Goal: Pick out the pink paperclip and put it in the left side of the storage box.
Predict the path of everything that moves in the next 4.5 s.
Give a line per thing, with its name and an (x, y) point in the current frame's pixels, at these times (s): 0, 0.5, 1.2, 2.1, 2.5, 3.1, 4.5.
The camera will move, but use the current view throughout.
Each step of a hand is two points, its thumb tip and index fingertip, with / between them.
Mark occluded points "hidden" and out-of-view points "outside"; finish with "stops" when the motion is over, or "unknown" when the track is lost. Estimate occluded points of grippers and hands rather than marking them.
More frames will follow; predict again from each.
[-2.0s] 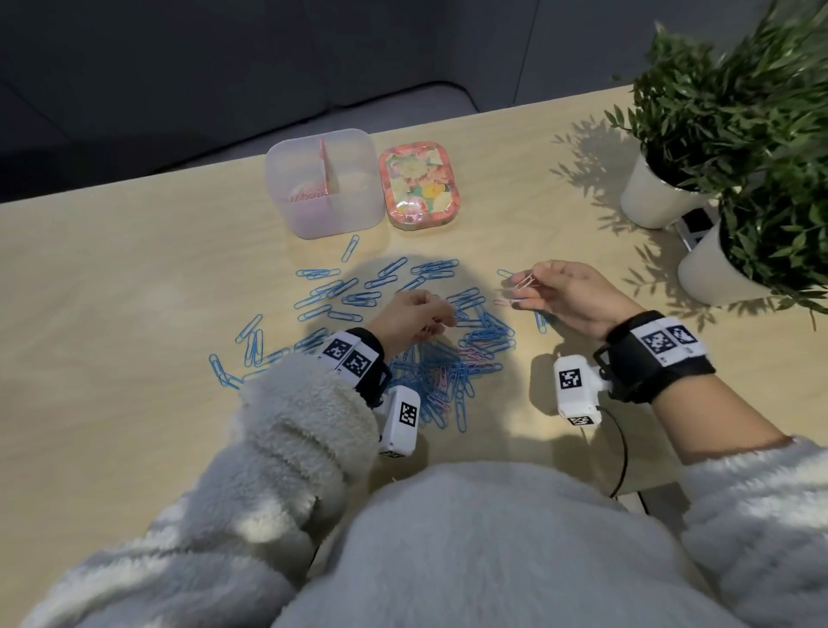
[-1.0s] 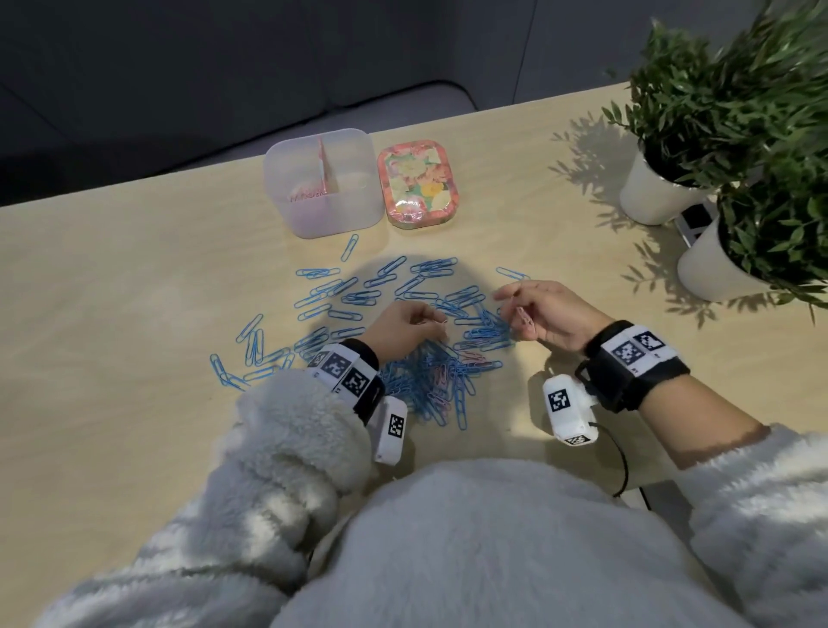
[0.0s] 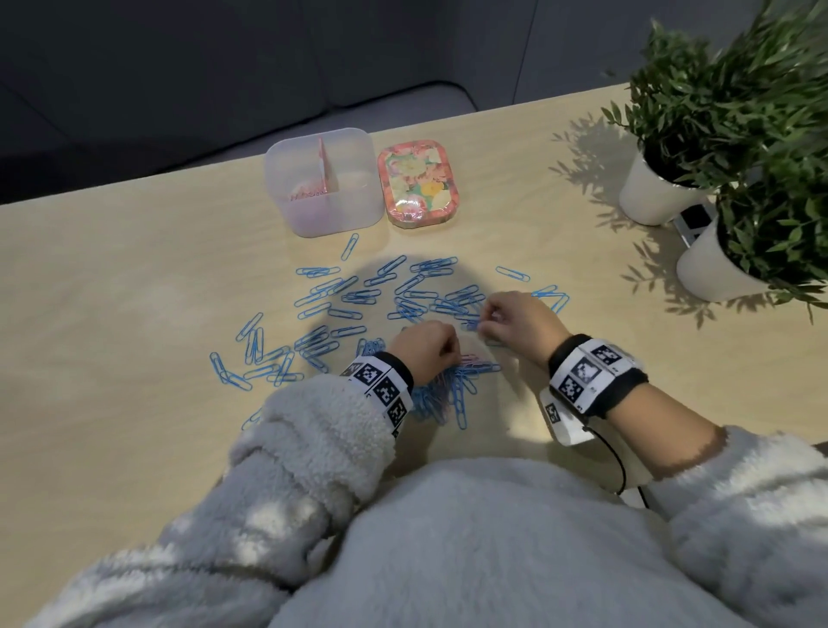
small bunch of pink paperclips: hidden hidden hidden (505, 339) (491, 285) (380, 186) hidden
pink paperclip: (470, 359) (470, 359) (462, 326) hidden hidden hidden hidden
left hand: (458, 353)/(453, 350) (459, 347)/(456, 347) (460, 323)/(456, 333) (459, 353)/(451, 352) (299, 202)/(298, 215) (284, 170)/(299, 165) (363, 320)/(367, 327)
right hand: (481, 330)/(482, 330) (476, 330)/(476, 324) (481, 331)/(486, 333) (480, 355)/(486, 358) (478, 270)/(486, 287) (379, 179)/(362, 171) (464, 316)/(453, 317)

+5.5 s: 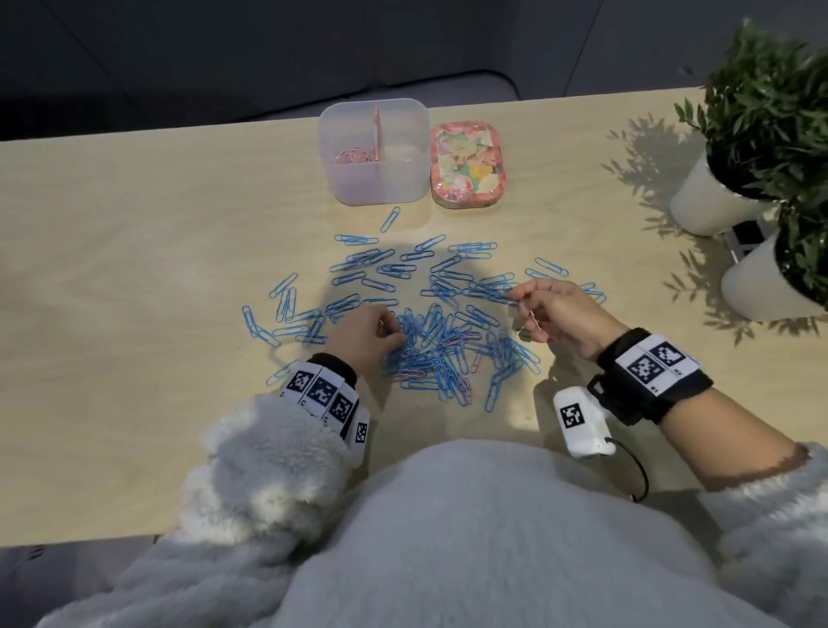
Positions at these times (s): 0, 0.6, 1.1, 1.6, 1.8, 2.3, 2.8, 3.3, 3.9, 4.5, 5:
pink paperclip: hidden hidden (393, 337) (386, 324) (384, 318) (356, 319) hidden hidden hidden hidden hidden
left hand: (403, 329)/(395, 331) (382, 317)/(377, 321) (360, 320)/(355, 325) (401, 326)/(392, 332) (392, 320)/(385, 325) (356, 286)/(360, 303) (369, 320)/(375, 311) (387, 326)/(384, 326) (357, 251)/(366, 251) (352, 132)/(361, 140) (319, 208)/(334, 191)
right hand: (524, 308)/(511, 300) (469, 332)/(471, 332) (470, 355)/(475, 351) (448, 337)/(455, 332) (477, 316)/(478, 316) (455, 332)/(458, 331) (495, 304)/(493, 312) (490, 297)/(496, 301) (484, 292)/(489, 300) (445, 156)/(430, 158) (372, 128)/(355, 124)

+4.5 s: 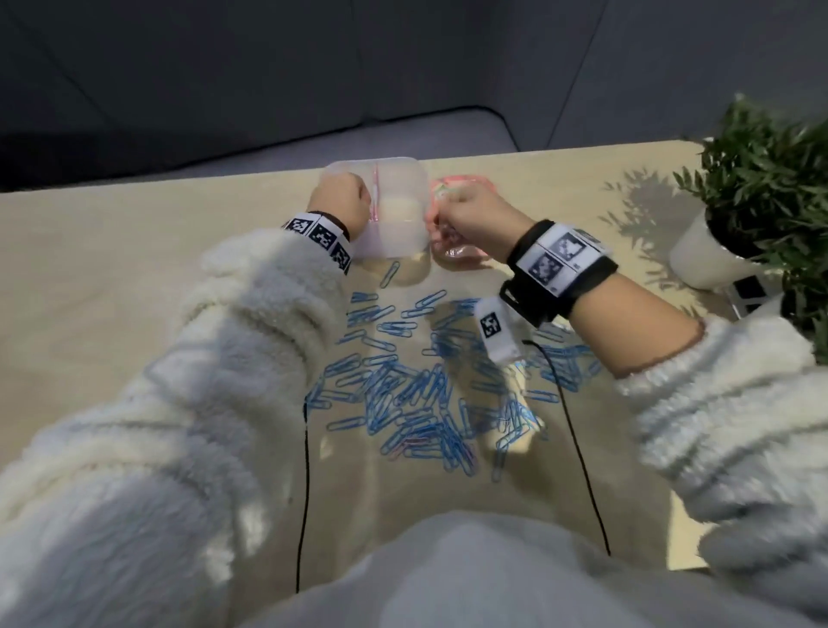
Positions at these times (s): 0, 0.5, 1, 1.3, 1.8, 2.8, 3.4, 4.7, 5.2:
pink paperclip: (474, 460) (474, 460) (474, 460) (474, 460) (474, 460) (474, 460) (460, 454) (488, 435) (488, 387)
pink paperclip: hidden hidden hidden hidden (514, 387) (529, 398) (488, 418) hidden (535, 386)
left hand: (353, 193)/(362, 199) (319, 271)/(335, 254) (387, 449)/(390, 437) (378, 435)/(380, 425) (410, 443)/(406, 434) (438, 432)/(444, 429) (459, 440)/(456, 443) (481, 425)/(474, 417) (490, 388)/(494, 388)
right hand: (448, 220)/(434, 224) (374, 193)/(357, 186) (457, 430)/(449, 430) (406, 443)/(406, 432) (507, 391)/(506, 386) (534, 401)/(523, 399) (483, 418)/(481, 413) (535, 404)/(538, 409) (522, 398)/(523, 393)

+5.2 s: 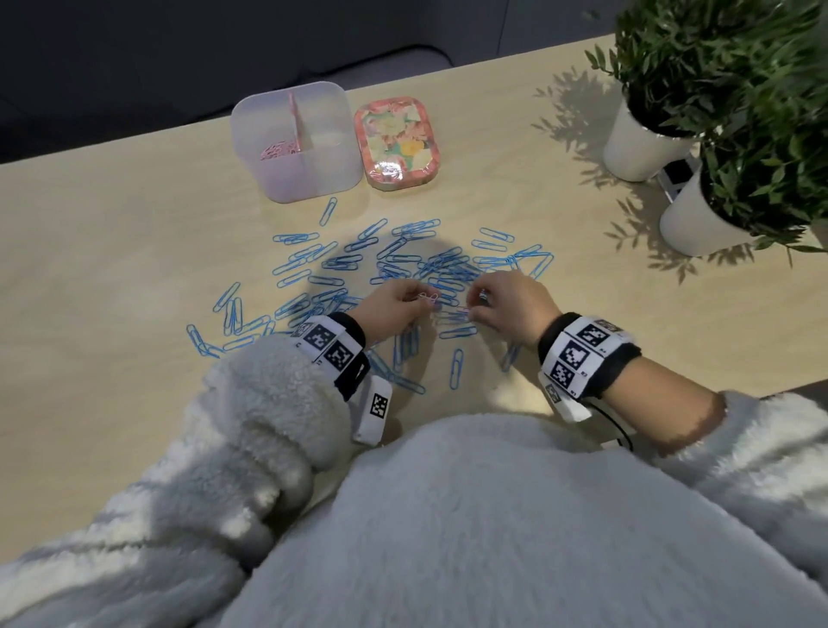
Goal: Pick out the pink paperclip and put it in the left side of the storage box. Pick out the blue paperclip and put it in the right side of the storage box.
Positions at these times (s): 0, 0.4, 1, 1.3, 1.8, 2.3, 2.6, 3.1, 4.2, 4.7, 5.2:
pink paperclip: (431, 299) (451, 299) hidden hidden hidden (235, 150) (263, 123) hidden hidden hidden hidden
pink paperclip: (481, 297) (528, 275) (523, 286) (525, 279) (550, 275) (502, 247) (469, 227) (264, 121) hidden hidden hidden
bunch of blue paperclips: hidden hidden hidden hidden hidden hidden hidden hidden hidden (296, 304) (331, 269)
bunch of blue paperclips: hidden hidden hidden hidden hidden hidden hidden hidden (243, 357) (269, 320) (293, 308)
left hand: (437, 303)/(441, 303) (443, 280)/(454, 300) (465, 294)/(472, 294) (472, 303)/(486, 287) (395, 276)/(406, 287) (246, 160)/(257, 163) (258, 128)/(272, 128) (229, 229)/(238, 226) (255, 379)/(246, 342) (279, 331)/(267, 300) (284, 308)/(284, 304)
right hand: (471, 310)/(471, 305) (533, 270)/(534, 272) (507, 297)/(513, 295) (531, 272)/(532, 283) (541, 279)/(545, 286) (527, 300)/(536, 310) (457, 246)/(457, 243) (264, 117)/(258, 119) (332, 221)/(335, 220) (293, 325)/(283, 295) (332, 272)/(322, 266)

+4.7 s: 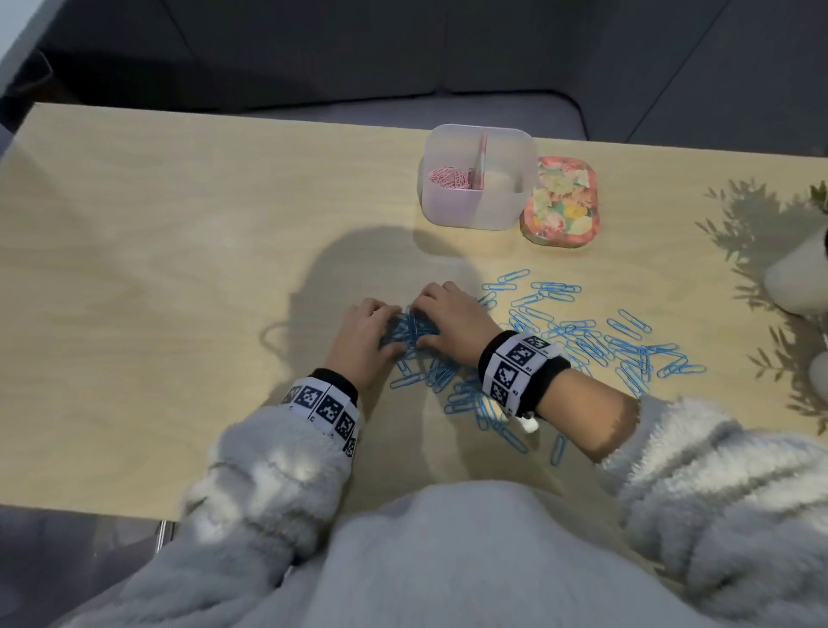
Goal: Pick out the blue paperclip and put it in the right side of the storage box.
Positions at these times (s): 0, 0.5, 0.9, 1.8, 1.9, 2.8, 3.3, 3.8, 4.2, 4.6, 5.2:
bunch of blue paperclips: (419, 321) (464, 300) (514, 163) (500, 183) (500, 183) (500, 183) (500, 183) hidden hidden hidden hidden
bunch of blue paperclips: (397, 330) (420, 326) (435, 317) hidden hidden hidden hidden hidden hidden hidden hidden
bunch of blue paperclips: hidden hidden hidden hidden hidden (473, 316) (474, 307) (508, 167) hidden hidden hidden
bunch of blue paperclips: hidden hidden hidden hidden hidden (442, 315) (440, 325) (456, 297) (515, 162) (518, 186) hidden
left hand: (404, 344)/(399, 311) (414, 324)/(412, 319) (428, 317)/(425, 309) (496, 162)/(510, 156) (463, 183)/(475, 182) (440, 339)/(442, 300) (436, 326)/(441, 316) (448, 296)/(452, 288) (505, 166)/(507, 159) (513, 175)/(515, 170) (371, 380)/(370, 367)
right hand: (416, 342)/(414, 310) (470, 306)/(460, 297) (523, 172)/(517, 165) (544, 236)/(524, 237) (536, 247)/(517, 247) (462, 343)/(473, 310) (483, 317)/(481, 314) (517, 171)/(520, 174) (562, 190)/(545, 197) (562, 258)/(550, 261) (413, 341)/(412, 328)

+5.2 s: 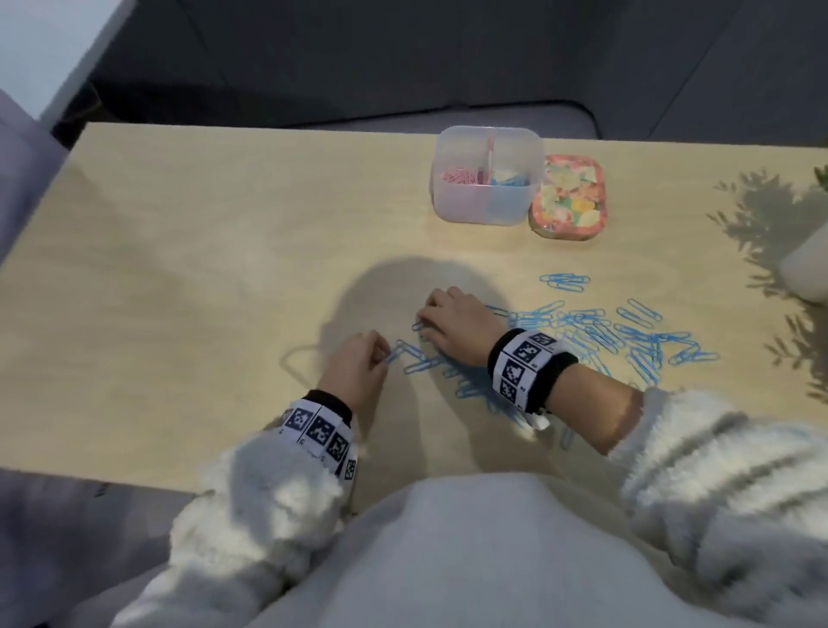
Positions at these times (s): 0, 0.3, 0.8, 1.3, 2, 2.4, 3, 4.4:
bunch of blue paperclips: (422, 326) (442, 337) (439, 344) (496, 241) (517, 176) hidden hidden hidden
bunch of blue paperclips: (402, 352) (409, 353) (425, 344) (431, 346) (500, 194) hidden hidden hidden
bunch of blue paperclips: hidden hidden hidden hidden hidden (566, 280) (534, 306) (520, 167)
bunch of blue paperclips: hidden hidden hidden hidden hidden (488, 297) (500, 310) (499, 244)
left hand: (386, 365)/(385, 353) (419, 377)/(404, 327) (416, 344)/(415, 339) (418, 332)/(421, 332) (488, 201)/(489, 196) (524, 169)/(521, 172) (496, 315)/(496, 297) (496, 241)/(500, 238)
right hand: (425, 328)/(425, 317) (437, 341)/(436, 315) (449, 341)/(444, 336) (489, 240)/(492, 237) (545, 143)/(529, 149) (613, 274)/(594, 271) (544, 311)/(534, 296) (520, 152)/(520, 159)

